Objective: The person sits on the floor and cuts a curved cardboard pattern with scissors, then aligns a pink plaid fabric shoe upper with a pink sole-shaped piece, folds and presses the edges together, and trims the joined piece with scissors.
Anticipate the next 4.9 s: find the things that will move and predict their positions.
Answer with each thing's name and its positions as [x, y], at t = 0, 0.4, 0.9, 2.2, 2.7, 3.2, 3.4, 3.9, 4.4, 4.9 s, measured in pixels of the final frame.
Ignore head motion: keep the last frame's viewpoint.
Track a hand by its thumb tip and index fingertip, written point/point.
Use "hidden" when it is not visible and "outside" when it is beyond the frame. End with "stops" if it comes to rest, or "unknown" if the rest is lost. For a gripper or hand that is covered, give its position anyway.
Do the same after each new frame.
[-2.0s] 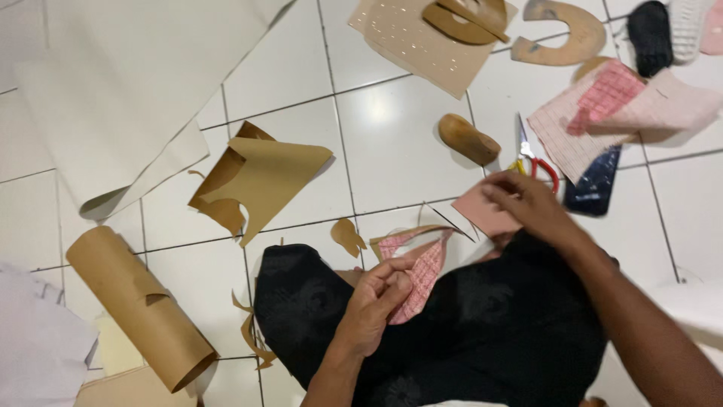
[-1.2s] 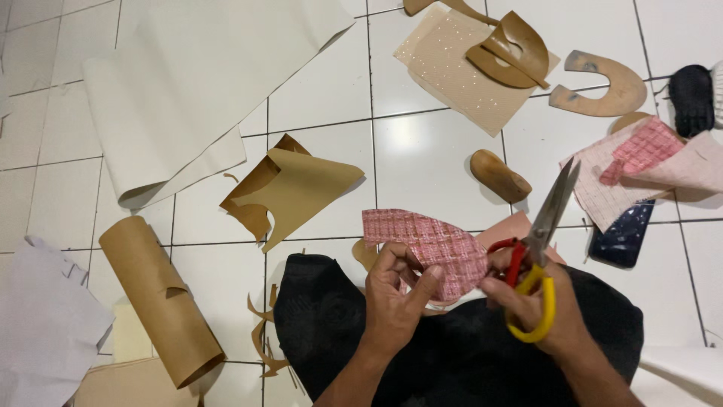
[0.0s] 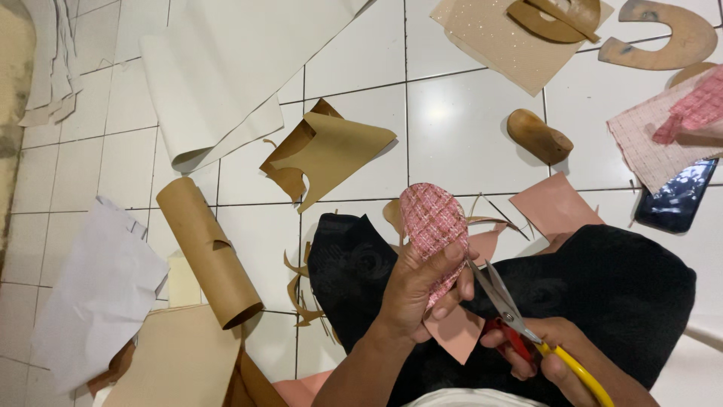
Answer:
pink plaid fabric shoe upper: [435, 230] [434, 225] [433, 225] [436, 219] [444, 220] [445, 221] [448, 221] [440, 220] [437, 221] [432, 223]
scissors with red and yellow handles: [514, 321] [518, 321] [520, 323] [518, 315] [523, 318] [523, 321] [525, 321] [528, 325] [526, 318] [523, 311]
left hand: [454, 245]/[471, 253] [458, 248]/[471, 253] [458, 248]/[470, 253] [464, 242]/[462, 239] [467, 246]/[466, 232] [468, 247]/[466, 226] [469, 247]/[468, 227] [471, 251]/[471, 240] [471, 248]/[471, 246] [464, 239]/[469, 247]
right hand: [548, 340]/[495, 342] [553, 336]/[498, 344] [554, 341]/[499, 346] [552, 335]/[501, 337] [558, 342]/[499, 337] [561, 346]/[496, 337] [562, 349]/[498, 338] [557, 351]/[523, 337] [571, 326]/[513, 352] [579, 323]/[505, 352]

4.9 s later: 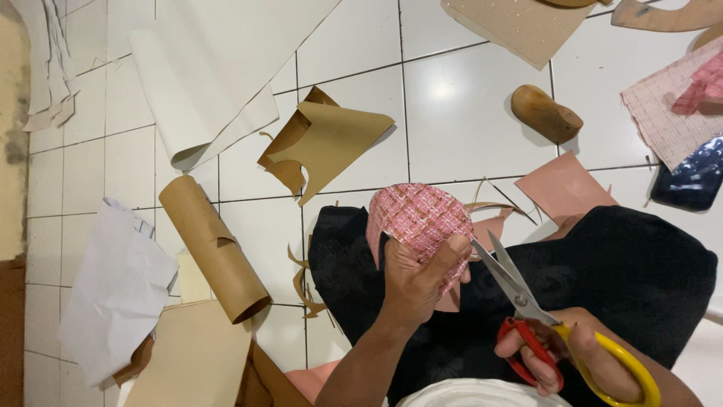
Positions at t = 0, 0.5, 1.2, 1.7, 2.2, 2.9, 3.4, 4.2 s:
pink plaid fabric shoe upper: [425, 222] [420, 222] [396, 195] [441, 216] [456, 235] [479, 253] [478, 253] [466, 262]
scissors with red and yellow handles: [526, 306] [523, 304] [516, 181] [524, 173] stops
left hand: [459, 238]/[466, 246] [457, 239]/[463, 249] [399, 205]/[410, 204] [440, 237]/[455, 225] [459, 256]/[469, 254] [470, 276]/[467, 266] [469, 272]/[472, 262] [470, 287]/[457, 286]
right hand: [585, 320]/[510, 347] [591, 315]/[510, 348] [506, 191]/[528, 193] [482, 244]/[473, 237] [498, 265]/[493, 265] [480, 277]/[488, 268] [485, 269]/[489, 264] [475, 291]/[481, 281]

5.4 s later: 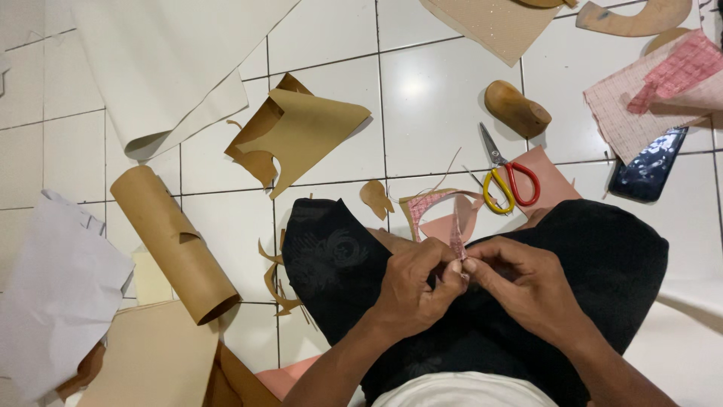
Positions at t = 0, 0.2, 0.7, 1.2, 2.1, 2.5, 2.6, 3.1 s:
pink plaid fabric shoe upper: [460, 251] [468, 251] [463, 249] [467, 248] [467, 249] [473, 259] [472, 260] [468, 240]
left hand: [458, 267]/[452, 267] [466, 265]/[455, 264] [464, 262]/[454, 267] [470, 260]/[459, 270] [468, 251]/[459, 252] [465, 241]/[461, 254] [461, 230]/[461, 247] [486, 269]/[483, 239]
right hand: [471, 268]/[465, 259] [475, 264]/[467, 257] [481, 260]/[477, 239] [490, 251]/[484, 233] [488, 249]/[482, 241] [500, 236]/[487, 229] [506, 233]/[490, 227] [496, 251]/[497, 237]

